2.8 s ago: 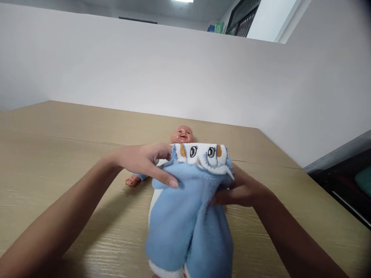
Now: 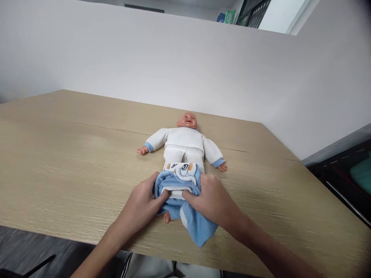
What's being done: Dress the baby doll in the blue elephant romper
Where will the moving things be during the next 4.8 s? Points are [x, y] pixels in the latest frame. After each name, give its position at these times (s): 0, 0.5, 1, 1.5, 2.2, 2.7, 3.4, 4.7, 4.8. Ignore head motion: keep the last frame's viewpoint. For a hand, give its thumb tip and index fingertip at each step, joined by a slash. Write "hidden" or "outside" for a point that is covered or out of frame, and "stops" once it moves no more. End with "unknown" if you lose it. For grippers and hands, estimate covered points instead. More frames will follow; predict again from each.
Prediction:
blue elephant romper: [184, 198] [181, 220] [183, 206] [186, 193] [193, 202] [206, 194] [198, 200] [196, 190] [197, 190]
left hand: [169, 187]/[166, 188] [162, 220]/[164, 205] [160, 199]/[161, 184] [162, 183]/[165, 171] [200, 188]/[195, 179] [188, 199]/[198, 191] [196, 190]/[202, 188] [196, 185]/[199, 189] [194, 193]/[201, 191]
right hand: [186, 190]/[190, 192] [181, 215]/[177, 202] [181, 207]/[174, 200] [197, 183]/[191, 174] [209, 186]/[209, 172] [223, 174]/[210, 167] [221, 199]/[205, 198] [218, 203]/[196, 193] [220, 208]/[197, 193]

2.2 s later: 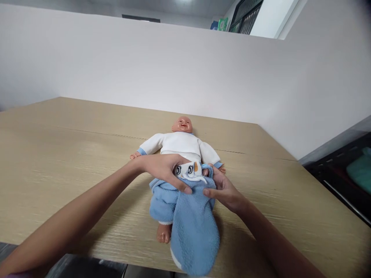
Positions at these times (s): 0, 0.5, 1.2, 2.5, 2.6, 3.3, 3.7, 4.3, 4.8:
blue elephant romper: [187, 207] [200, 199] [192, 206] [190, 195] [191, 194] [189, 189] [192, 210] [187, 219] [188, 215]
left hand: [193, 193]/[189, 184] [182, 205]/[192, 196] [189, 195]/[197, 193] [189, 190]/[194, 193] [187, 199]/[196, 195] [193, 201]/[210, 181] [187, 209]/[196, 194] [182, 223]/[192, 195] [183, 218]/[192, 191]
right hand: [203, 190]/[204, 175] [216, 177]/[205, 170] [215, 204]/[200, 203] [211, 208]/[191, 198] [213, 213]/[192, 198] [205, 180]/[202, 168] [203, 220]/[205, 202] [201, 245]/[205, 232] [199, 230]/[193, 221]

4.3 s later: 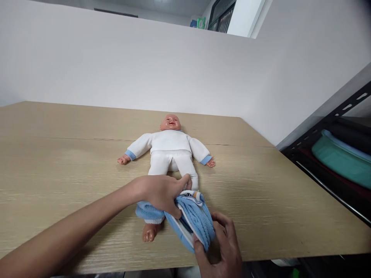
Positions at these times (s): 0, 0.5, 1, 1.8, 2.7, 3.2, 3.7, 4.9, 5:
blue elephant romper: [183, 215] [184, 211] [179, 194] [174, 181] [171, 178] stops
left hand: [178, 219]/[186, 190] [179, 214]/[186, 186] [179, 197]/[187, 187] [161, 173]/[163, 170] [154, 152]/[153, 156] [159, 150]/[156, 154] [155, 149]/[154, 157] [151, 159]/[152, 158] [149, 158]/[152, 157]
right hand: [198, 237]/[201, 224] [195, 223]/[189, 215] [200, 201]/[200, 188] [193, 166]/[194, 168] [189, 154]/[187, 157] [183, 152]/[181, 150] [190, 151]/[185, 153] [192, 156]/[193, 162] [192, 156]/[192, 162]

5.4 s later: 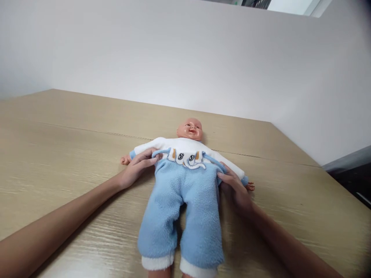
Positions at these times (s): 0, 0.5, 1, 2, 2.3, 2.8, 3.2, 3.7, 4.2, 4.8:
blue elephant romper: [184, 198] [184, 199] [183, 198] [184, 192] [184, 195] [188, 187] [187, 190] [184, 193] [183, 193] [181, 187]
left hand: [159, 159]/[157, 163] [167, 162]/[161, 165] [163, 168]/[163, 165] [169, 160]/[165, 163] [164, 169]/[166, 163] [169, 162]/[167, 163] [159, 162]/[155, 162] [161, 150]/[163, 153] [159, 148]/[160, 153] [156, 148]/[158, 151]
right hand: [217, 172]/[211, 168] [210, 167]/[205, 168] [209, 184]/[205, 173] [213, 167]/[204, 161] [211, 186]/[206, 171] [214, 172]/[215, 178] [214, 170]/[217, 177] [222, 172]/[219, 170] [214, 160]/[213, 167] [177, 134]/[178, 133]

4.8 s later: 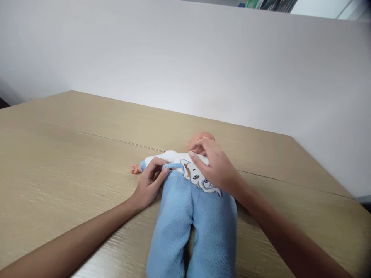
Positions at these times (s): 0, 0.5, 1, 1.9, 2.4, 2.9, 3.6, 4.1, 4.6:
left hand: [168, 167]/[169, 169] [168, 172]/[170, 174] [158, 184]/[160, 181] [168, 155]/[166, 158] [180, 149]/[177, 153] unknown
right hand: [191, 154]/[191, 152] [159, 160]/[156, 160] [180, 159]/[166, 154] [185, 162]/[189, 164] [190, 161]/[194, 163] [192, 160]/[195, 162] [196, 164]/[204, 167] [231, 187]/[232, 174] [255, 202]/[257, 191]

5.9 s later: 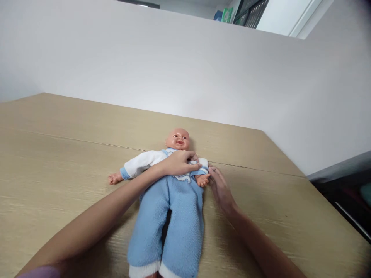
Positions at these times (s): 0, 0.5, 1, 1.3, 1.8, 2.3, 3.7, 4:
left hand: [202, 166]/[197, 165] [197, 160]/[198, 156] [193, 156]/[195, 152] [195, 160]/[197, 157] [198, 161]/[196, 158] [198, 161]/[196, 159] [209, 181]/[201, 179] [210, 175]/[206, 172]

